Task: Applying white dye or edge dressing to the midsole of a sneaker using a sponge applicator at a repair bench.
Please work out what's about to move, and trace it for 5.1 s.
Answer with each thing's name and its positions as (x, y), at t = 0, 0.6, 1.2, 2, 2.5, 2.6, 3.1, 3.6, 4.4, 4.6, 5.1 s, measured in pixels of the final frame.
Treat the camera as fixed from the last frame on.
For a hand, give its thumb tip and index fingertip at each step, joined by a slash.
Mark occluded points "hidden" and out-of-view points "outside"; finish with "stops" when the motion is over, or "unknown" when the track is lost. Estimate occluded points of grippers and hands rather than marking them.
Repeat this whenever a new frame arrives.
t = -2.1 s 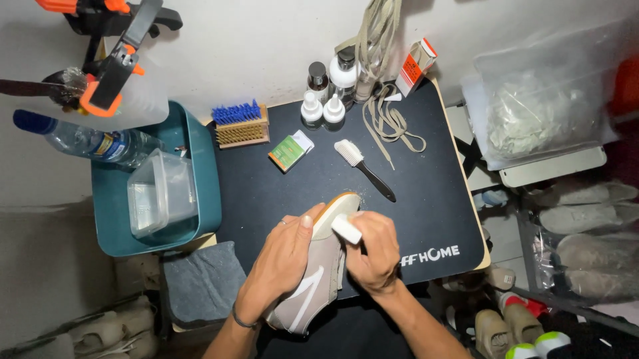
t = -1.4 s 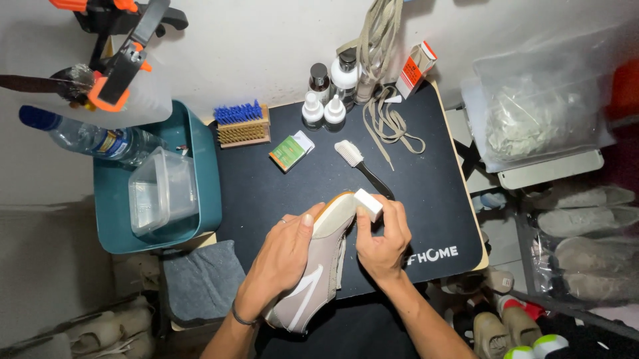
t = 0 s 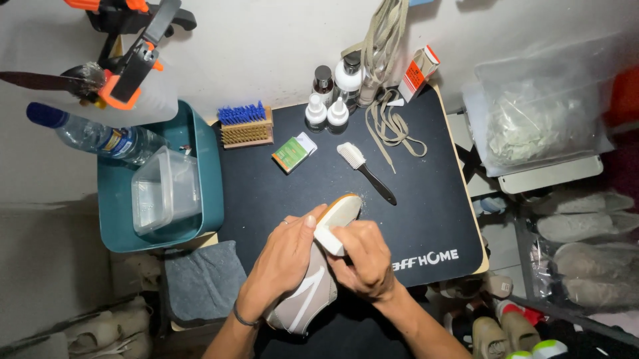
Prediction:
white sponge block: (329, 239) (327, 238) (340, 225) (367, 196) (353, 216) (368, 204) (359, 218) (376, 202) (366, 209) (372, 202) (374, 199)
left hand: (309, 218)/(327, 206) (308, 217)/(327, 207) (309, 218)/(328, 206) (303, 243)/(333, 211) (302, 218)/(334, 211) (300, 218)/(332, 215) (310, 221)/(335, 224) (317, 223)/(335, 241) (314, 218)/(333, 233) (311, 215)/(330, 232) (309, 207)/(327, 228)
right hand: (329, 242)/(334, 230) (324, 239)/(330, 231) (337, 226)/(341, 216) (364, 199)/(368, 189) (347, 218)/(355, 213) (363, 206)/(372, 202) (352, 217)/(361, 211) (372, 206)/(378, 208) (360, 210)/(367, 205) (368, 205)/(374, 206) (370, 202)/(375, 200)

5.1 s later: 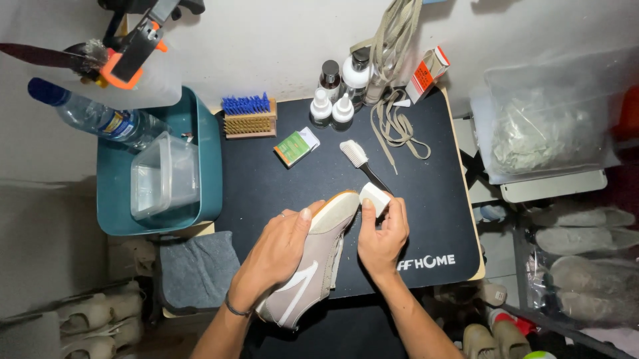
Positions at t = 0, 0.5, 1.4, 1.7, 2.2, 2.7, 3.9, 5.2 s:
white sponge block: (374, 198) (367, 207) (368, 198) (369, 202) (374, 195) (363, 211) (372, 201) (364, 202)
left hand: (309, 203)/(326, 225) (306, 198)/(320, 238) (311, 196)/(316, 240) (312, 201)/(317, 241) (313, 201)/(319, 239) (312, 201)/(320, 238) (313, 211)/(325, 229) (298, 205)/(307, 230)
right hand: (371, 201)/(375, 200) (361, 206)/(367, 201) (361, 200)/(369, 195) (363, 202)/(368, 196) (368, 198)/(373, 193) (355, 210)/(364, 205) (368, 203)/(373, 198) (357, 203)/(365, 193)

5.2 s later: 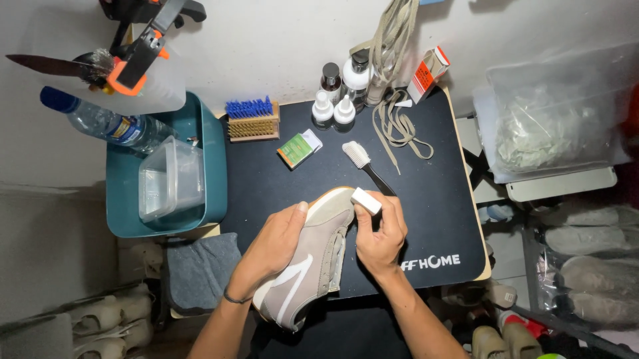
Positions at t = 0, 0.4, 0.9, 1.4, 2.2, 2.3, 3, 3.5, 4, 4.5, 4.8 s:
white sponge block: (365, 201) (372, 199) (375, 199) (373, 203) (373, 203) (377, 204) (357, 217) (374, 210) (359, 217) (340, 224) (360, 197)
left hand: (300, 205)/(311, 230) (309, 202)/(325, 225) (312, 204)/(329, 220) (312, 202)/(328, 224) (315, 204)/(330, 226) (312, 206)/(329, 226) (309, 205)/(326, 229) (307, 204)/(326, 220) (304, 206)/(327, 211) stops
right hand: (359, 202)/(367, 193) (364, 201)/(370, 194) (368, 202)/(375, 195) (367, 204)/(375, 196) (365, 204)/(374, 198) (371, 206)/(379, 201) (351, 216)/(358, 212) (368, 211)/(376, 209) (350, 216)/(358, 213) (335, 227)/(340, 220) (355, 201)/(362, 192)

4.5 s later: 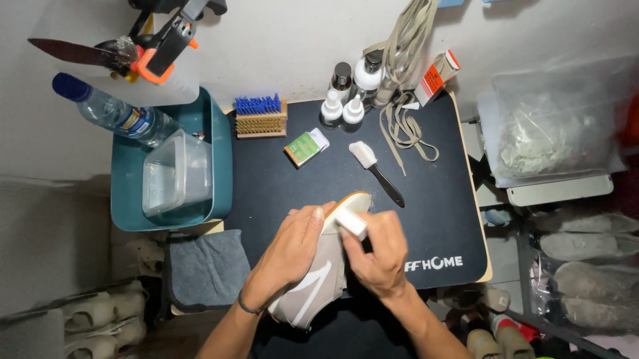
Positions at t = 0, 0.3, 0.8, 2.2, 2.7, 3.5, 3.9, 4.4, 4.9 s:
grey and white sneaker: (321, 262) (324, 263) (325, 263) (315, 266) (310, 258) (303, 249) stops
white sponge block: (350, 222) (370, 196) (374, 197) (398, 191) (422, 181) stops
black-handled brush with white head: (372, 167) (372, 167) (372, 167) (372, 167) (372, 167) (372, 167) (367, 172) (338, 231) (343, 225)
left hand: (318, 205)/(338, 209) (320, 207)/(339, 209) (320, 207)/(339, 209) (309, 196)/(319, 196) (306, 195)/(323, 195) (300, 191)/(319, 185) (308, 203)/(322, 189) (294, 202)/(322, 191) (296, 204)/(321, 192)
right hand: (345, 226)/(350, 218) (365, 199)/(372, 191) (370, 198)/(376, 193) (395, 194)/(393, 185) (417, 186)/(425, 179) (394, 180)/(386, 174) (375, 180)/(373, 174) (345, 239)/(342, 225) (348, 233)/(346, 224)

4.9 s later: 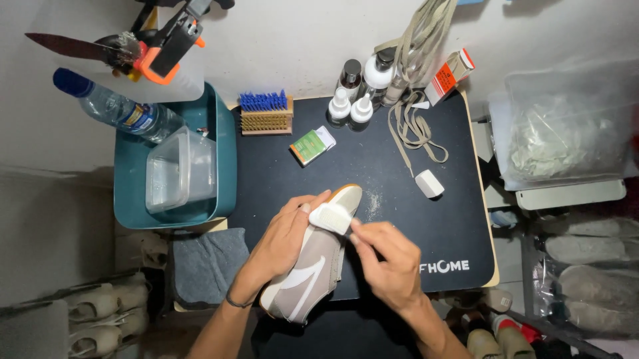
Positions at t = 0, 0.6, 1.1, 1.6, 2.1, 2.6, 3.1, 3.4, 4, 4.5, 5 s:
grey and white sneaker: (312, 256) (315, 257) (312, 257) (310, 266) (303, 266) (302, 269) (310, 273) (320, 273) stops
black-handled brush with white head: (349, 228) (379, 199) (360, 224) (355, 221) (380, 204) (367, 216) (385, 207) (390, 208) (369, 238) (386, 221) (352, 253)
left hand: (303, 206)/(328, 193) (304, 206)/(329, 192) (303, 203)/(329, 193) (309, 204)/(300, 237) (304, 199)/(317, 232) (303, 205)/(315, 235) (312, 214)/(326, 223) (317, 215)/(334, 209) (312, 222)/(334, 214) (310, 223)/(332, 214) (314, 221)/(337, 212)
right hand: (356, 237)/(353, 228) (384, 207)/(382, 199) (362, 231)/(362, 222) (359, 232)/(360, 224) (383, 213)/(384, 206) (371, 224)/(370, 215) (389, 220)/(388, 209) (395, 219)/(394, 210) (374, 247)/(373, 239) (392, 232)/(388, 226) (358, 261)/(357, 252)

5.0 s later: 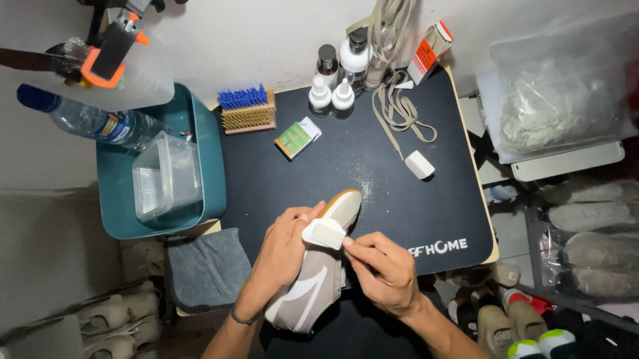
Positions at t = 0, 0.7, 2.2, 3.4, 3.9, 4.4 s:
black-handled brush with white head: (342, 243) (349, 238) (380, 200) (364, 203) (353, 226) (380, 206)
left hand: (302, 214)/(326, 203) (300, 214)/(323, 203) (297, 214)/(322, 202) (296, 205)/(287, 233) (307, 213)/(327, 222) (304, 216)/(327, 224)
right hand: (349, 250)/(346, 241) (356, 246)/(354, 242) (383, 209)/(380, 209) (369, 213)/(367, 212) (360, 234)/(356, 230) (385, 217)/(382, 213)

